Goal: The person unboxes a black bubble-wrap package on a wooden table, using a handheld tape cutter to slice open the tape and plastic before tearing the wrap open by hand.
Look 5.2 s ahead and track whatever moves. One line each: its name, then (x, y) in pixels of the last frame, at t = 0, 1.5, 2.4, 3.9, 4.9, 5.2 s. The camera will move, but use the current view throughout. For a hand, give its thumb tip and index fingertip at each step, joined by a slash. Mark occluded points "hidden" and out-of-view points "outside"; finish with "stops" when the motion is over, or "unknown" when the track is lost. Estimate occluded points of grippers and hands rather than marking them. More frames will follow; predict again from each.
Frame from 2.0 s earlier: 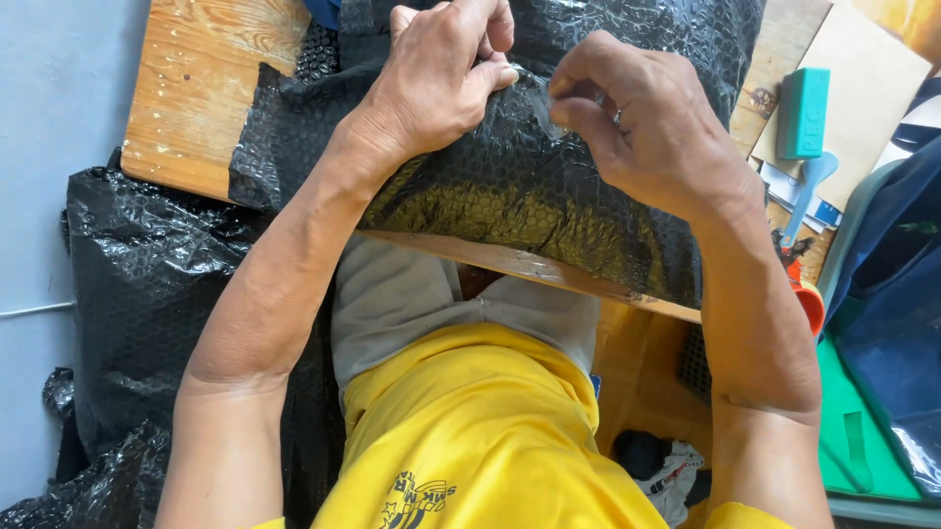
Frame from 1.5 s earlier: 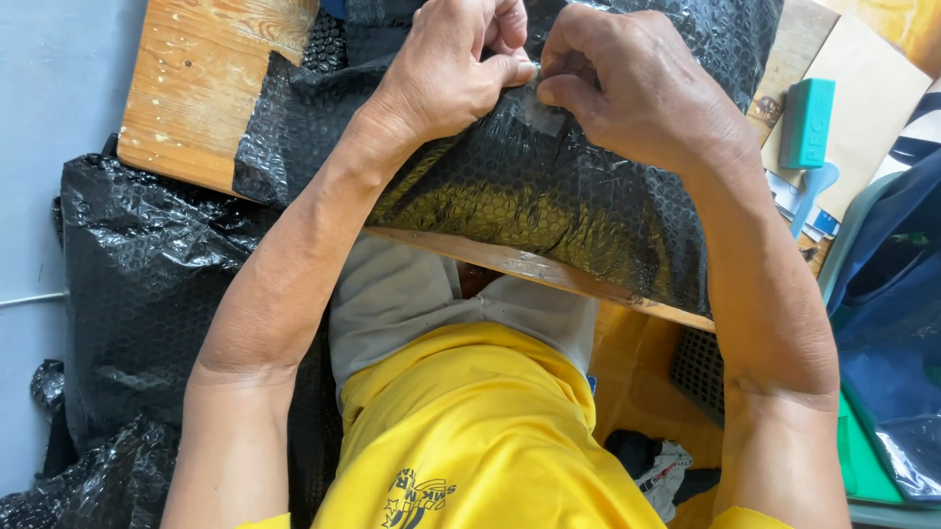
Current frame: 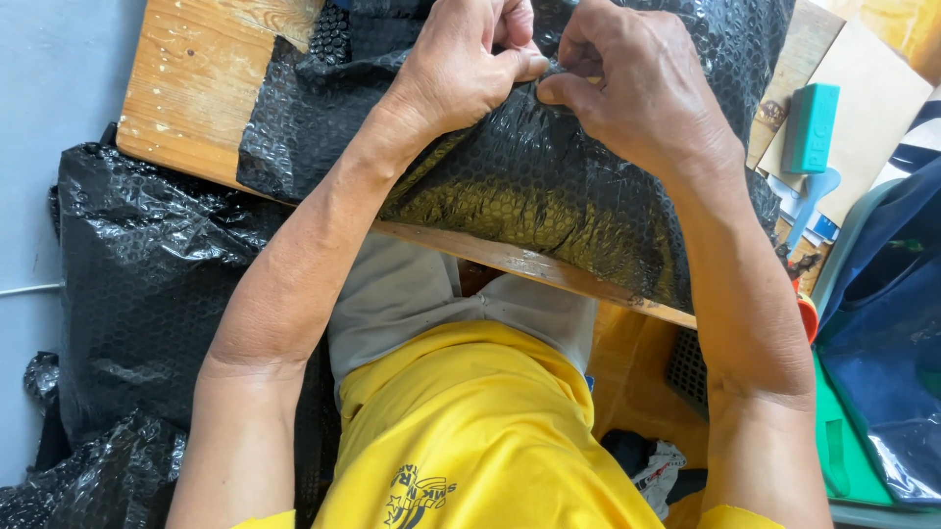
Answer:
black bubble-wrap package: (537, 125) (548, 118) (540, 120) (549, 109) (551, 107) (552, 99)
left hand: (544, 63)/(515, 51) (551, 67)/(531, 38) (560, 39)/outside (480, 13)/outside (375, 98)/(384, 32) (353, 51)/(363, 6)
right hand: (541, 92)/(575, 59) (573, 87)/(666, 32) (582, 70)/(659, 15) (642, 124)/(710, 28) (612, 137)/(671, 57) (615, 136)/(673, 54)

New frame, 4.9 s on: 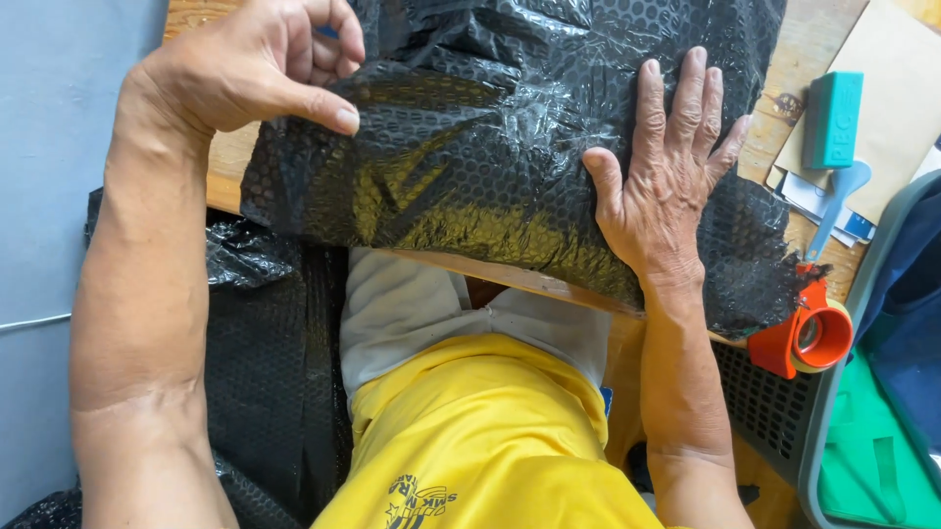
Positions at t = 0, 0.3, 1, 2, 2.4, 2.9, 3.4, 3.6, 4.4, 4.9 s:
black bubble-wrap package: (529, 125) (532, 118) (535, 127) (550, 107) (545, 111) (523, 124) (536, 131) (544, 128) stops
orange tape dispenser: (804, 332) (804, 332) (804, 332) (804, 332) (804, 332) (806, 303) (826, 356) (836, 440) (617, 373) (593, 377)
left hand: (351, 130)/(355, 67) (331, 87)/(337, 43) (372, 89)/(359, 62) (556, 223)/(545, 128) (564, 221)/(545, 120) (698, 281)/(733, 194) (727, 287)/(734, 209) (755, 346)/(769, 289) (606, 299)/(611, 290) (583, 290)/(590, 288)
right hand: (588, 154)/(648, 68) (591, 153)/(650, 65) (587, 154)/(648, 68) (632, 212)/(701, 144) (714, 224)/(765, 160) (795, 301)/(834, 305) (817, 341)/(857, 337) (858, 466)/(856, 422) (613, 383)/(635, 326) (584, 385)/(604, 336)

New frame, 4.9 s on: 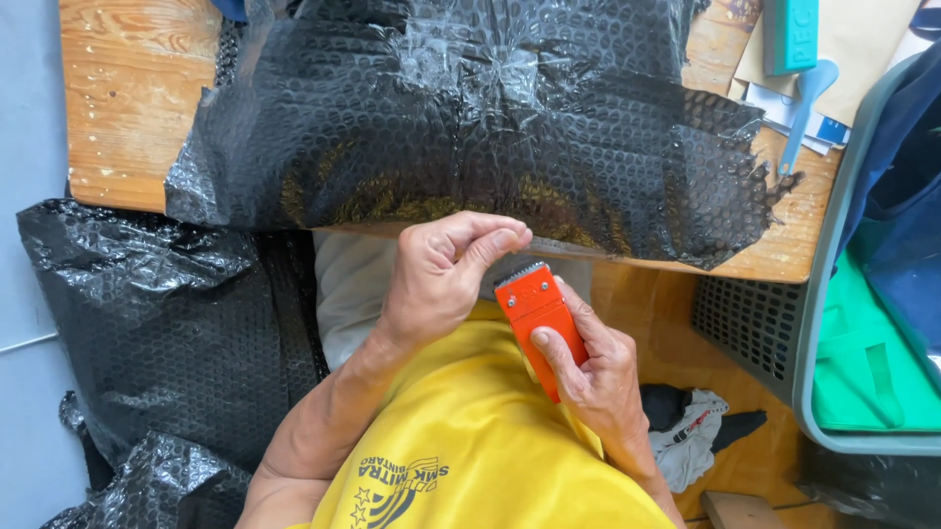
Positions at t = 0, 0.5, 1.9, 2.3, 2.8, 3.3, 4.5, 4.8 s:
black bubble-wrap package: (463, 76) (463, 76) (463, 76) (463, 76) (455, 61) (450, 62) (450, 57) (463, 54)
orange tape dispenser: (541, 323) (594, 287) (878, 202) stops
piece of clear tape: (522, 253) hidden (675, 232) (832, 266) (797, 13) hidden (788, 87) (757, 88)
left hand: (513, 234)/(523, 231) (629, 416)/(633, 411) (620, 319)/(680, 224) (675, 172)/(685, 103) (661, 166)/(683, 106) (660, 169)/(679, 107) (670, 37)/(675, 48) unknown
right hand: (540, 332)/(557, 280) (603, 306)/(621, 257) (677, 254)/(669, 257) (909, 286)/(902, 280) (756, 82)/(822, 36) (671, 17)/outside (685, 143)/(795, 121) (670, 132)/(754, 109)

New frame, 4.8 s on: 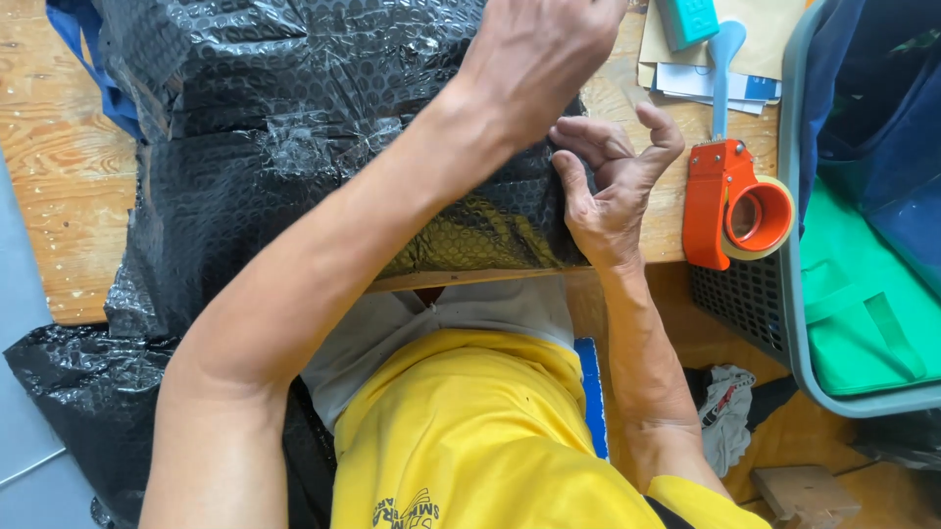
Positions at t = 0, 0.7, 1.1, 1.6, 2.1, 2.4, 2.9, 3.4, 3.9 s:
piece of clear tape: (629, 97) (565, 113) (569, 115) (551, 108) (533, 104) hidden hidden hidden hidden
right hand: (565, 152)/(628, 119) (587, 115)/(597, 95) (579, 111)/(586, 93) (561, 113)/(562, 94) (530, 107)/(547, 78) (564, 98)/(603, 35) (542, 159)/(539, 72) (555, 103)/(606, 24) (517, 126)/(617, 21)

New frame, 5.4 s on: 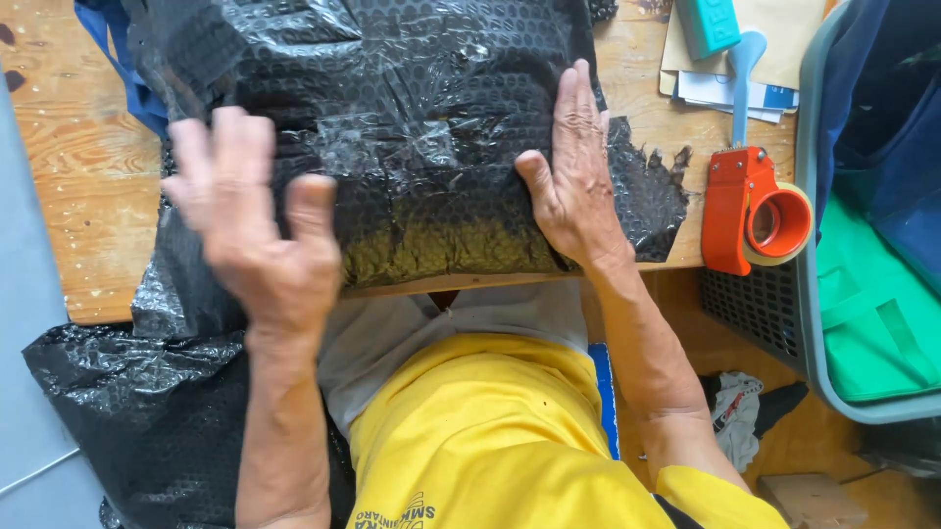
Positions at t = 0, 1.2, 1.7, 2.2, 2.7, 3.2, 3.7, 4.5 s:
black bubble-wrap package: (385, 121) (427, 124) (453, 119) (416, 141) (419, 142) (405, 151) (419, 148) (434, 138)
left hand: (337, 185)/(272, 121) (205, 183)/(235, 188) (256, 134)/(235, 142) (229, 154)/(222, 146) (228, 154)/(227, 142) (219, 187)/(244, 199) (236, 198)/(259, 204) (266, 202)/(281, 182)
right hand: (529, 159)/(571, 72) (598, 139)/(668, 63) (337, 269)/(312, 186) (310, 272)/(297, 183) (290, 307)/(273, 214) (287, 313)/(263, 225) (289, 306)/(280, 212) (314, 185)/(281, 159)

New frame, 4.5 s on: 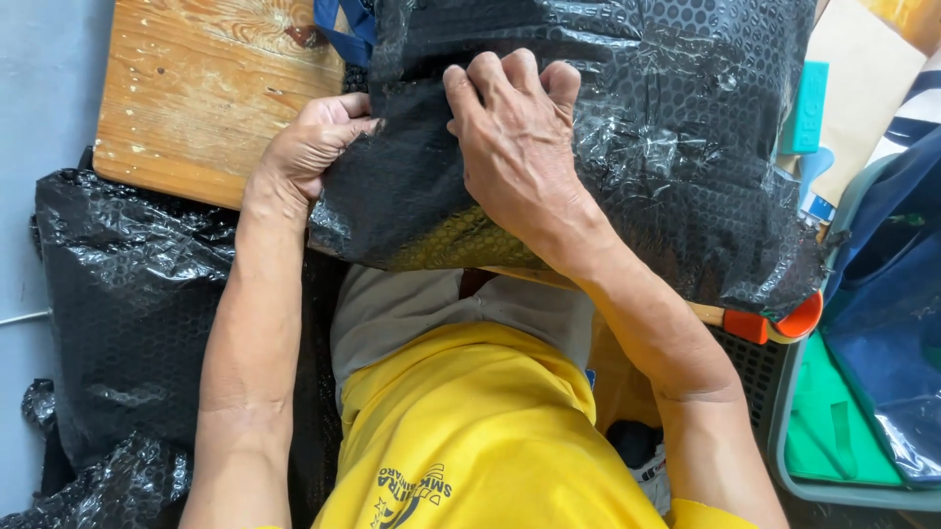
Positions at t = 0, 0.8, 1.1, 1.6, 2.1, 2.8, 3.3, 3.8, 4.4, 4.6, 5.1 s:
black bubble-wrap package: (588, 125) (576, 128) (578, 131) (578, 133) (581, 133) (584, 133) (605, 120) (636, 148) (604, 135) stops
orange tape dispenser: (776, 322) (776, 322) (776, 322) (776, 322) (776, 322) (776, 322) (776, 322) (801, 315) (802, 319) (819, 381) (614, 360)
left hand: (387, 124)/(401, 110) (353, 172)/(353, 161) (345, 163)/(336, 164) (363, 208)/(340, 155) (367, 171)/(332, 165) (364, 151)/(339, 136) (480, 164)/(464, 84) (507, 149)/(507, 84) (480, 159)/(452, 87) (476, 194)/(453, 115) (595, 310)/(606, 258)
right hand: (465, 124)/(459, 86) (428, 98)/(428, 111) (428, 109)/(428, 112) (426, 101)/(443, 92) (406, 122)/(423, 31) (417, 186)/(446, 88) (547, 179)/(572, 106) (858, 326)/(859, 321) (794, 328)/(804, 328) (809, 392)/(811, 395) (628, 394)/(623, 378)

